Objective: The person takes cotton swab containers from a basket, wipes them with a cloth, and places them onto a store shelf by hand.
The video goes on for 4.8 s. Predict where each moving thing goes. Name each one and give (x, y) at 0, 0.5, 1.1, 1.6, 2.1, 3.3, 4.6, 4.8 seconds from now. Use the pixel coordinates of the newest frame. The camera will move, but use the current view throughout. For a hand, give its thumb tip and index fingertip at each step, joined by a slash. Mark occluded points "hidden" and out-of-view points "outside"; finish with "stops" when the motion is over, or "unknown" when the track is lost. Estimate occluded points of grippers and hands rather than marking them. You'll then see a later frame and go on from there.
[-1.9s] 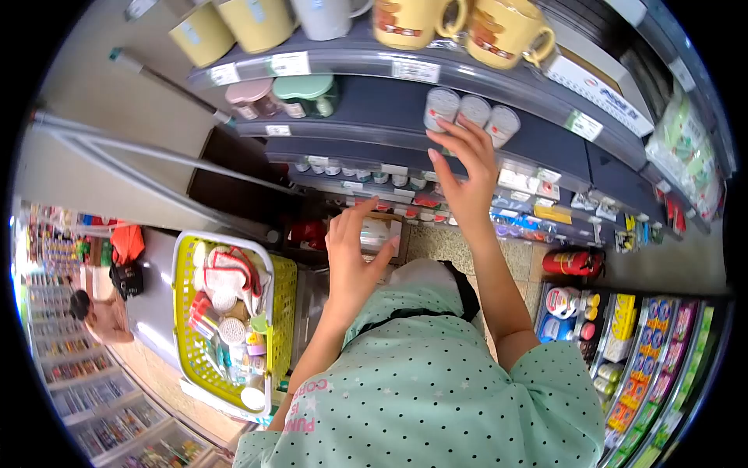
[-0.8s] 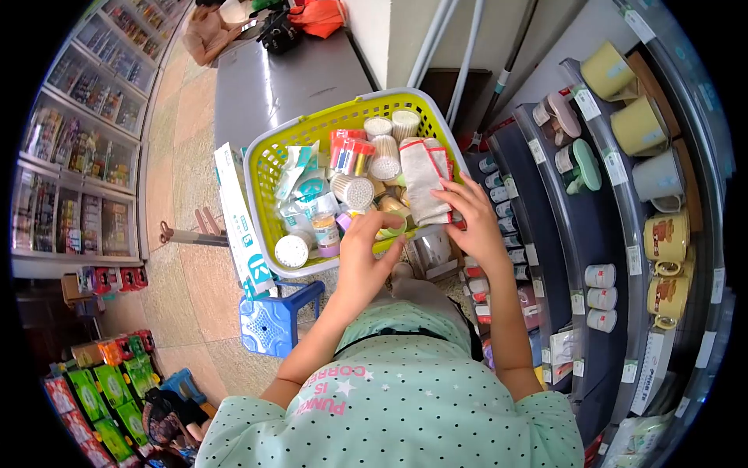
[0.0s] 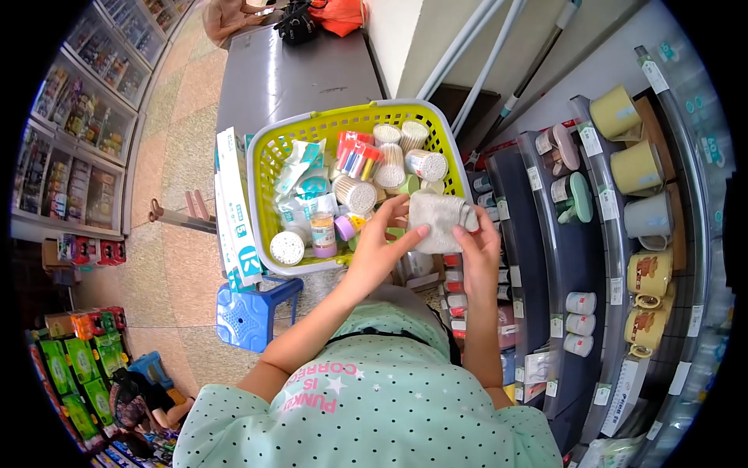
grey cloth with red trim: (441, 222) (442, 246) (443, 254) (440, 261) (464, 255) (438, 250) (438, 252) (451, 261)
clear round cotton swab container: (355, 194) (355, 194) (355, 194) (362, 197) (389, 213) (414, 249) (420, 243) (427, 244)
left hand: (425, 232)/(408, 198) (427, 263)/(428, 235) (347, 218)/(346, 180) (352, 220)/(360, 182) (392, 238)/(380, 193) (415, 262)/(420, 225) stops
right hand: (454, 226)/(457, 206) (432, 267)/(458, 203) (446, 265)/(449, 239) (442, 272)/(447, 246) (463, 262)/(475, 239) (431, 262)/(418, 248) (424, 278)/(412, 276) (444, 282)/(427, 279)

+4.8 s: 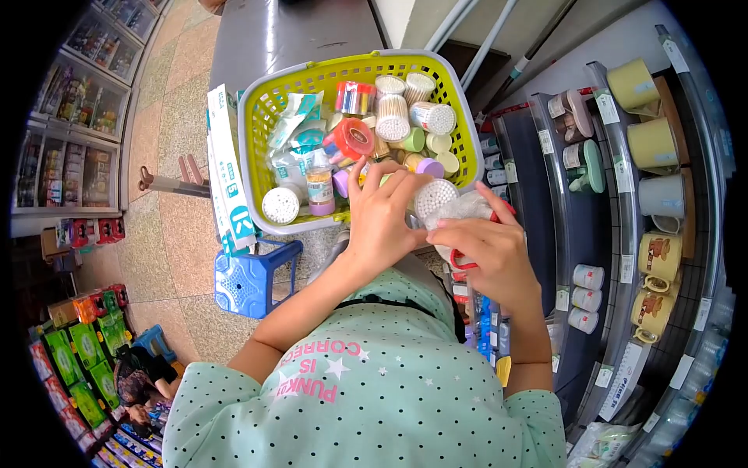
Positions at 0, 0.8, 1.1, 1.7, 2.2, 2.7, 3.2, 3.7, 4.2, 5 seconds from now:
grey cloth with red trim: (463, 219) (458, 196) (480, 218) (473, 208) (460, 192) (456, 216) (494, 216) (493, 212) (445, 200) (476, 205)
clear round cotton swab container: (434, 200) (427, 196) (434, 196) (432, 195) (429, 198) (429, 198) (428, 196) (436, 195) (418, 196) (430, 196)
left hand: (423, 224)/(426, 180) (428, 218)/(432, 170) (429, 221)/(431, 171) (428, 217)/(429, 168) (423, 219)/(427, 171) (422, 214)/(421, 174) (430, 216)/(429, 165) (423, 223)/(419, 174) (410, 218)/(405, 178) (418, 215)/(411, 171)
right hand: (454, 242)/(435, 239) (454, 224)/(437, 210) (475, 242)/(460, 233) (464, 234)/(445, 218) (450, 207)/(441, 189) (446, 240)/(435, 239) (500, 227)/(487, 206) (485, 220)/(488, 202) (442, 227)/(425, 214) (460, 223)/(451, 206)

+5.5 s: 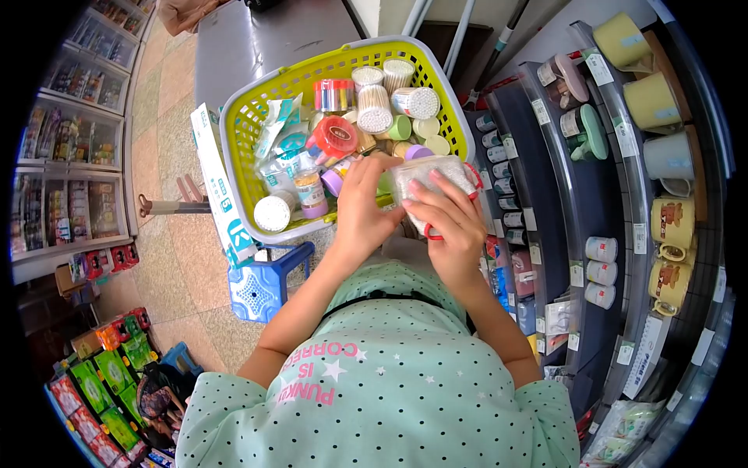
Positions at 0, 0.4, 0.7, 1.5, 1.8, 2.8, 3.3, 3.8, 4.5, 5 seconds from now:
grey cloth with red trim: (435, 187) (472, 188) (482, 190) (483, 187) (464, 188) (443, 189) (484, 188) (442, 185) (484, 192) (519, 197)
clear round cotton swab container: (406, 185) (420, 184) (422, 184) (427, 187) (421, 190) (413, 182) (428, 186) (433, 183) (439, 179) (460, 178)
left hand: (401, 205)/(398, 164) (413, 211)/(400, 165) (411, 208)/(396, 167) (416, 215)/(407, 174) (418, 212)/(414, 172) (403, 204)/(409, 164) (428, 214)/(413, 172) (406, 203)/(411, 162) (422, 199)/(427, 163) (456, 205)/(458, 151)
right hand: (430, 215)/(409, 203) (456, 207)/(445, 195) (470, 208)/(460, 190) (472, 207)/(459, 188) (451, 209)/(439, 193) (437, 213)/(420, 203) (477, 209)/(465, 186) (428, 210)/(414, 199) (479, 213)/(467, 184) (510, 202)/(518, 184)

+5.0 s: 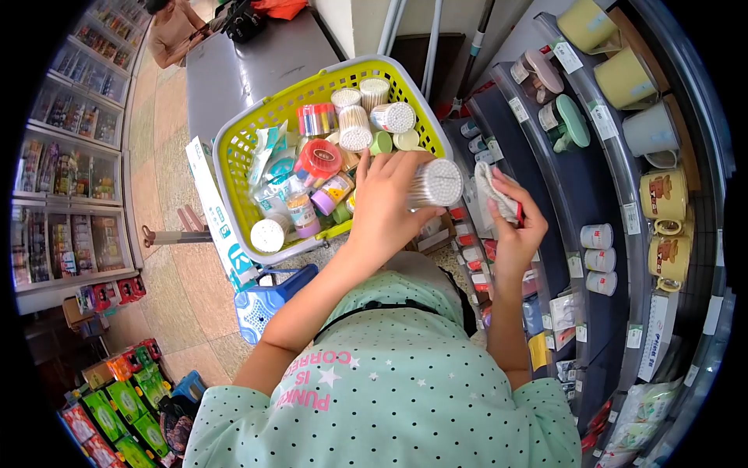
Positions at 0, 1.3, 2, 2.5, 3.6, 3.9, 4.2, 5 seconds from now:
grey cloth with red trim: (494, 194) (472, 186) (451, 215) (418, 158) (387, 145) stops
clear round cotton swab container: (435, 184) (421, 197) (414, 191) (366, 184) (449, 199) (510, 229) (529, 252) (575, 283)
left hand: (435, 209)/(428, 158) (420, 220)/(414, 175) (409, 212)/(406, 172) (382, 207)/(352, 156) (425, 234)/(412, 173) (469, 247)/(490, 200) (494, 274)/(508, 229) (524, 296)/(581, 244)
right hand: (488, 200)/(492, 181) (470, 214)/(452, 208) (448, 239)/(432, 221) (422, 181)/(396, 165) (458, 230)/(484, 174) (478, 238)/(521, 211) (507, 275)/(557, 220) (562, 269)/(576, 248)

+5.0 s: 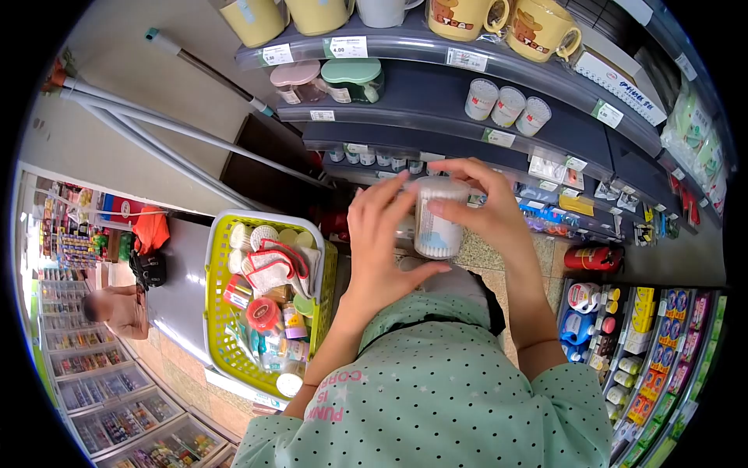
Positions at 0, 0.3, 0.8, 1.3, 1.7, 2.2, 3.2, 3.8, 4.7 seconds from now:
clear round cotton swab container: (439, 218) (448, 221) (494, 228) (556, 174) (569, 138) (557, 125) stops
left hand: (440, 258)/(410, 181) (436, 244)/(440, 183) (476, 249)/(491, 191) (492, 262)/(512, 179) (492, 257)/(505, 183) (486, 247)/(496, 176) (486, 246)/(497, 178) (475, 254)/(480, 193) (365, 296)/(338, 260)
right hand: (430, 212)/(432, 170) (445, 205)/(447, 168) (505, 220)/(491, 190) (561, 178)/(565, 156) (568, 139)/(578, 122) (555, 131)/(563, 108) (565, 140)/(582, 123) (493, 188)/(493, 169) (342, 271)/(326, 254)

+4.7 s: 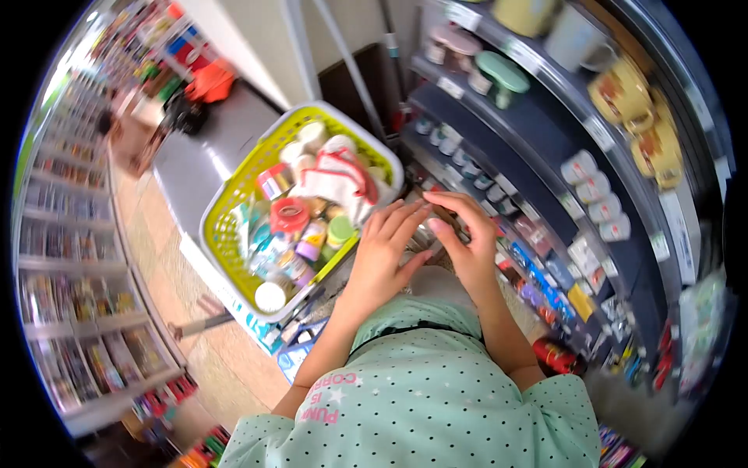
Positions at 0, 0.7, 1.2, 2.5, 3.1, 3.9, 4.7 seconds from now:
grey cloth with red trim: (335, 181) (335, 181) (342, 174) (344, 231) (334, 249) (375, 214) (428, 179)
clear round cotton swab container: (271, 296) (271, 296) (271, 296) (271, 296) (271, 296) (293, 245) (383, 179)
left hand: (423, 256)/(427, 209) (332, 252)/(322, 240) (329, 250)/(318, 234) (328, 256)/(309, 240) (283, 298)/(248, 301) (308, 260)/(272, 234) (389, 201)/(363, 153)
right hand: (431, 220)/(430, 196) (379, 214)/(336, 196) (372, 185)/(359, 170) (347, 239)/(322, 227) (339, 258)/(318, 247) (387, 221)/(363, 197) (429, 194)/(420, 162)

